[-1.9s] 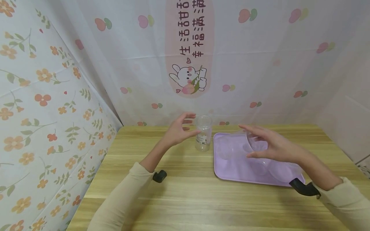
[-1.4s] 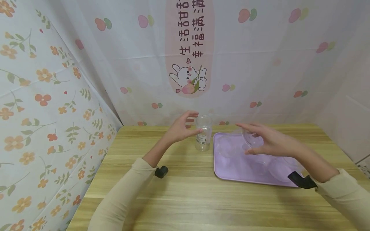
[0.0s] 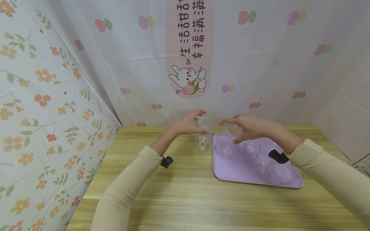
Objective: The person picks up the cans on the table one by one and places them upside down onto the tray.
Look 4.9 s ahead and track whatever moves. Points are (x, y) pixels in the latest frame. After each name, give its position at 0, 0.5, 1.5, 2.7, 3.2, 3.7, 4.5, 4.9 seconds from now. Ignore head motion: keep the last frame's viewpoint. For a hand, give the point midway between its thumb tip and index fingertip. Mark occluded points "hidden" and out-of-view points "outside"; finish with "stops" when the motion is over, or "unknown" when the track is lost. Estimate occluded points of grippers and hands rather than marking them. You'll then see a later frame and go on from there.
clear plastic can with printed label: (203, 135) (203, 135) (202, 134) (189, 138) (173, 139) (165, 140) (166, 139) (172, 137)
left hand: (210, 122) (213, 124) (212, 128) (188, 129) (165, 131) (151, 135) (151, 135) (158, 134)
right hand: (229, 133) (228, 135) (226, 134) (242, 128) (258, 129) (268, 134) (272, 132) (265, 132)

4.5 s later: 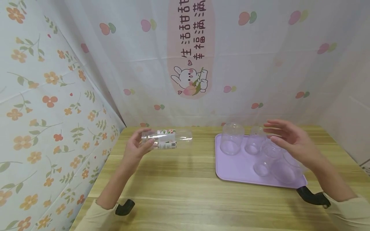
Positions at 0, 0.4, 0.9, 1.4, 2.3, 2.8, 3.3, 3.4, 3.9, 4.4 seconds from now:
clear plastic can with printed label: (168, 139) (174, 137) (180, 137) (185, 136) (189, 137) (193, 137) (198, 138) (198, 138) (202, 139) (206, 139)
left hand: (153, 135) (160, 134) (166, 134) (170, 132) (174, 132) (178, 132) (182, 133) (183, 133) (188, 134) (191, 134)
right hand: (273, 131) (266, 132) (258, 133) (253, 133) (244, 135) (239, 136) (236, 137) (235, 137) (232, 138) (228, 140)

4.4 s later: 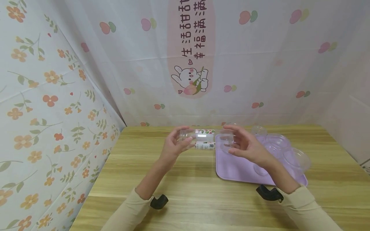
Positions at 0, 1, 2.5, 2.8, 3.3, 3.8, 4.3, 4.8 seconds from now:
clear plastic can with printed label: (207, 139) (213, 140) (231, 139) (232, 142) (233, 146) (237, 149) (239, 152) (241, 152)
left hand: (192, 134) (191, 136) (170, 137) (167, 139) (165, 141) (165, 145) (162, 144) (161, 144)
right hand: (229, 140) (229, 141) (248, 139) (247, 141) (249, 142) (251, 144) stops

